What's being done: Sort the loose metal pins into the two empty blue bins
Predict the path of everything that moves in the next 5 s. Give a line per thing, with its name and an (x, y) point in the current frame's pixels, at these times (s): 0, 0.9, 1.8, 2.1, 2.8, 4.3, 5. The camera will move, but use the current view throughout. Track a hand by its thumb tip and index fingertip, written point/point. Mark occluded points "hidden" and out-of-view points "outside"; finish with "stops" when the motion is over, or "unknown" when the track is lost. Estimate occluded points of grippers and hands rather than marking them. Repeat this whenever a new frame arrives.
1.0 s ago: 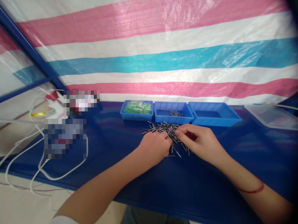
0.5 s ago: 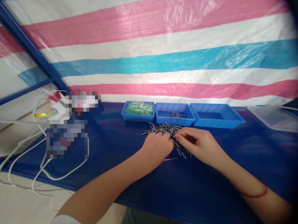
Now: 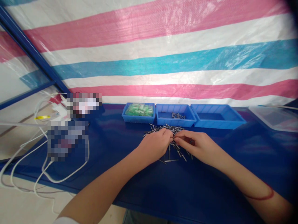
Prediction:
thin metal pin: (173, 138) (177, 130) (179, 132) (173, 114) hidden hidden hidden
left hand: (172, 140)/(169, 140) (177, 131)/(175, 127) (179, 125)/(175, 136) (171, 120)/(171, 128) (184, 145)/(184, 145) (189, 146)/(188, 145) (188, 146)/(186, 146)
right hand: (176, 140)/(174, 144) (177, 132)/(171, 135) (180, 138)/(179, 137) (175, 120)/(174, 119) (193, 122)/(190, 118) (186, 130)/(183, 130) (184, 132)/(181, 132)

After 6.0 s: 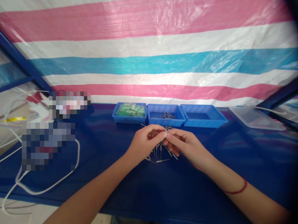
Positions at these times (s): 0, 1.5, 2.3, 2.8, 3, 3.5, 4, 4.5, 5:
thin metal pin: (166, 132) (167, 111) hidden hidden hidden hidden hidden hidden hidden
thin metal pin: hidden hidden (166, 127) (168, 128) (167, 128) (170, 129) (171, 114) hidden hidden
left hand: (164, 135)/(165, 132) (170, 146)/(170, 147) (166, 130)/(166, 128) (167, 130)/(167, 129) (167, 129)/(166, 129) (166, 130)/(168, 130) (165, 131)/(165, 126) (171, 146)/(171, 147) (171, 145)/(170, 147)
right hand: (166, 135)/(164, 143) (170, 114)/(167, 109) (167, 130)/(167, 138) (168, 128)/(167, 139) (167, 130)/(167, 139) (170, 134)/(171, 131) (173, 117)/(172, 116) (177, 119)/(174, 115) (176, 125)/(173, 122)

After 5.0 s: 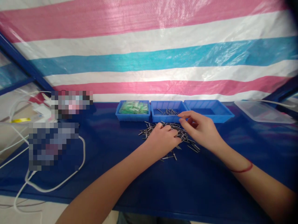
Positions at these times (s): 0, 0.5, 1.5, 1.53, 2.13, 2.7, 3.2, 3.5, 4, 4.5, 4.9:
left hand: (176, 141)/(175, 144) (175, 136)/(174, 135) (174, 125)/(174, 124) (173, 125)/(174, 123) (173, 123)/(175, 128) (178, 141)/(178, 141) (177, 142)/(174, 145) (170, 128)/(170, 129) (168, 126)/(171, 129) (168, 125)/(169, 125) (168, 124)/(169, 128)
right hand: (181, 121)/(178, 118) (179, 122)/(176, 122) (174, 126)/(170, 133) (174, 126)/(170, 134) (176, 130)/(177, 126) (175, 107)/(170, 100) (177, 121)/(176, 114) (174, 124)/(171, 126) (170, 127)/(169, 135) (170, 126)/(168, 130) (171, 130)/(172, 128)

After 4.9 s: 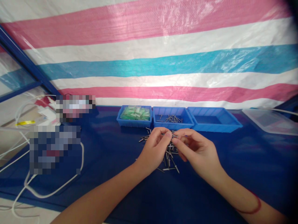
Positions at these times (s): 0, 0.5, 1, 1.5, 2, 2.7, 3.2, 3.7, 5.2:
left hand: (170, 133)/(171, 137) (177, 139)/(177, 140) (181, 156)/(176, 154) (172, 134)/(174, 136) (179, 138)/(177, 139) (172, 130)/(174, 138) (188, 159)/(192, 156) (190, 164)/(189, 166) (172, 134)/(172, 134)
right hand: (174, 141)/(175, 139) (176, 113)/(171, 108) (182, 133)/(178, 127) (173, 141)/(168, 143) (175, 140)/(170, 144) (177, 137)/(175, 135) (177, 118)/(177, 109) (185, 131)/(183, 124) (178, 138)/(180, 139)

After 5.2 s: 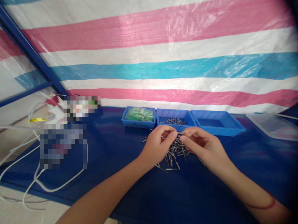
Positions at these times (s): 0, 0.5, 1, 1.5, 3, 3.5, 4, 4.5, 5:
thin metal pin: (180, 134) (180, 125) hidden hidden hidden hidden hidden hidden hidden
thin metal pin: hidden hidden hidden hidden (180, 138) (179, 126) hidden hidden hidden
left hand: (176, 134)/(176, 135) (170, 128)/(171, 126) (183, 153)/(180, 152) (179, 150)/(176, 151) (184, 143)/(180, 144) (176, 134)/(171, 126) (185, 159)/(186, 155) (182, 154)/(178, 152) (180, 150)/(176, 150)
right hand: (182, 138)/(184, 139) (183, 129)/(182, 128) (187, 128)/(183, 122) (189, 137)/(186, 131) (184, 141)/(180, 138) (183, 129)/(179, 132) (188, 120)/(184, 124) (189, 129)/(187, 134) (190, 129)/(186, 134)

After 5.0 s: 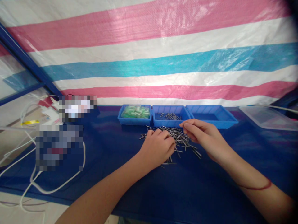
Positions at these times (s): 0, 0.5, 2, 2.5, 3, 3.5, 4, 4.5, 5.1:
thin metal pin: hidden hidden (175, 130) (173, 110) hidden hidden hidden hidden hidden
left hand: (175, 145)/(172, 145) (178, 153)/(174, 150) (172, 131)/(173, 131) (170, 131)/(170, 125) (199, 154)/(201, 155) (191, 149)/(190, 149) (186, 141)/(188, 140) (174, 140)/(175, 136) (176, 143)/(175, 144)
right hand: (184, 124)/(181, 129) (182, 126)/(180, 130) (177, 133)/(176, 130) (174, 113)/(173, 112) (188, 124)/(184, 119) (187, 126)/(183, 123) (189, 124)/(185, 124) (176, 137)/(173, 138) (175, 139)/(171, 138)

